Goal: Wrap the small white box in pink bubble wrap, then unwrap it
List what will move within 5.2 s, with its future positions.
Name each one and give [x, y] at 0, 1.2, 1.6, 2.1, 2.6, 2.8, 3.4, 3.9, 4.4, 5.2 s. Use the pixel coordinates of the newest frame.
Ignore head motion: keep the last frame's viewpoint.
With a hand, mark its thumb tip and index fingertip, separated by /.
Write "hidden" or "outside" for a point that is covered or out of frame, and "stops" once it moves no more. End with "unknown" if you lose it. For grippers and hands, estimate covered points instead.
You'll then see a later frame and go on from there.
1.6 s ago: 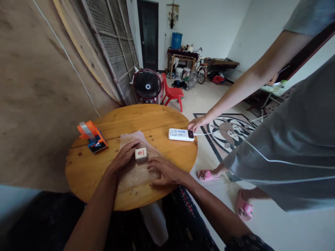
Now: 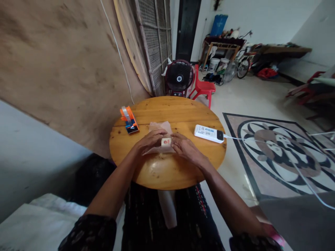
pink bubble wrap sheet: [160, 138] [161, 137] [163, 137] [165, 137] [165, 137] [167, 139] [169, 139] [168, 138] [169, 141] [167, 142]
right hand: [173, 145]/[171, 147] [174, 140]/[172, 143] [174, 141]/[172, 143] [171, 141]/[173, 143] [171, 140]/[174, 142] [171, 140]/[174, 143] [174, 141]/[177, 144] [175, 142]/[171, 143] [169, 152]/[168, 147] [169, 150]/[168, 147]

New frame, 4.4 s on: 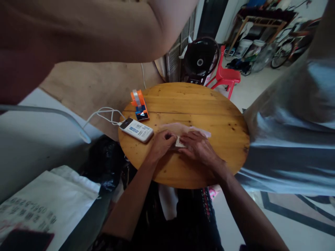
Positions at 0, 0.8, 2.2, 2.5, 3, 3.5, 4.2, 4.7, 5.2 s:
pink bubble wrap sheet: [181, 135] [179, 136] [180, 135] [180, 136] [178, 134] [179, 132] [182, 132] [184, 129] [188, 127]
left hand: [176, 136]/[174, 140] [164, 142]/[161, 146] [171, 137]/[169, 140] [174, 137]/[171, 140] [172, 138]/[171, 140] [177, 135]/[174, 139] [179, 137]/[180, 138] [177, 144]/[182, 144] [181, 143]/[183, 145]
right hand: [180, 149]/[179, 142] [181, 146]/[180, 142] [183, 147]/[180, 142] [183, 147]/[180, 142] [183, 145]/[180, 141] [182, 145]/[180, 140] [183, 145]/[179, 140] [182, 147]/[180, 134] [183, 147]/[180, 130]

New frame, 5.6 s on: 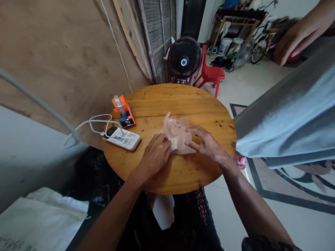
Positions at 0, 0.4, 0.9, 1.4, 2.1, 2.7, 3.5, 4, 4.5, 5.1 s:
pink bubble wrap sheet: [177, 135] [178, 134] [178, 134] [172, 131] [170, 131] [170, 130] [171, 133] stops
left hand: [169, 146]/[171, 148] [170, 146]/[172, 148] [170, 147]/[177, 141] [170, 146]/[174, 144] [170, 147]/[174, 145] [167, 146]/[167, 138] [170, 144]/[171, 139] stops
right hand: [187, 142]/[185, 132] [188, 144]/[191, 143] [187, 142]/[190, 131] [176, 139]/[179, 126] [173, 140]/[175, 126] [174, 150]/[168, 132] [180, 134]/[181, 131] [178, 121]/[181, 125] [179, 116]/[179, 108] [182, 119]/[180, 117]

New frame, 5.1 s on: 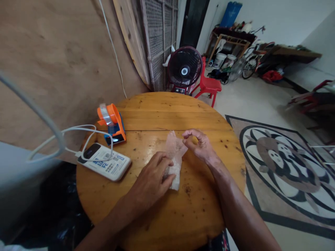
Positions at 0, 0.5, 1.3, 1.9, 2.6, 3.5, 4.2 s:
left hand: [171, 174]/[174, 168] [171, 173]/[174, 168] [171, 173]/[174, 149] [171, 175]/[177, 149] [170, 175]/[176, 149] [172, 175]/[175, 147] [171, 175]/[176, 154]
right hand: [185, 140]/[183, 137] [182, 147]/[177, 134] [183, 136]/[184, 138] [175, 132]/[180, 136] [176, 126]/[179, 129] [180, 145]/[176, 139] [179, 140]/[184, 144]

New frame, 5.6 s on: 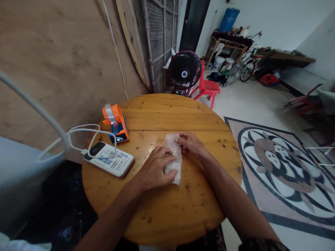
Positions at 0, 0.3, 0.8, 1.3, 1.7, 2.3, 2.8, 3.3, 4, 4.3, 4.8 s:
pink bubble wrap sheet: [174, 158] [174, 158] [174, 159] [172, 157] [172, 156] [173, 164] [173, 178] [173, 181] [171, 180] [171, 175] [170, 169]
left hand: [174, 170]/[178, 159] [174, 170]/[179, 160] [175, 170]/[179, 163] [174, 169]/[176, 165] [174, 170]/[174, 167] [170, 170]/[168, 162] [167, 172]/[169, 165] [165, 181]/[170, 165] [165, 181]/[171, 170] [168, 176]/[170, 171] [171, 174]/[171, 164]
right hand: [174, 140]/[175, 139] [173, 142]/[174, 142] [174, 141]/[177, 141] [172, 141]/[174, 143] [171, 140]/[173, 140] [175, 160]/[178, 160] [176, 181]/[174, 180] [180, 184]/[172, 183] [181, 186]/[169, 185] [180, 177]/[173, 168] [174, 176]/[171, 162]

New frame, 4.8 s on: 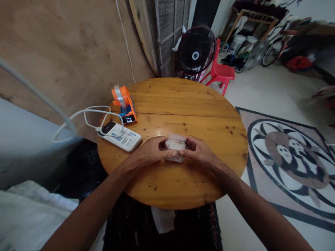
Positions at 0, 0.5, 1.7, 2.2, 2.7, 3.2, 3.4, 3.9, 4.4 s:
small white box with red print: hidden hidden [175, 149] [174, 147] [173, 146] [172, 145] [172, 144] [172, 139] [176, 131]
pink bubble wrap sheet: [175, 148] [175, 145] [175, 146] [174, 144] [172, 144] [171, 145] [171, 144] [171, 138] [175, 132]
left hand: [177, 152]/[177, 144] [179, 148]/[176, 139] [179, 148]/[181, 138] [178, 142]/[178, 138] [175, 136]/[177, 136] [174, 134]/[179, 136] [173, 132]/[178, 134] [170, 130]/[174, 129] [172, 134]/[166, 120]
right hand: [179, 153]/[177, 142] [180, 149]/[179, 135] [180, 126]/[181, 129] [180, 131]/[180, 134] [178, 139]/[175, 142] [179, 143]/[174, 147] [178, 146]/[172, 146] [176, 147]/[177, 120] [178, 138]/[180, 124]

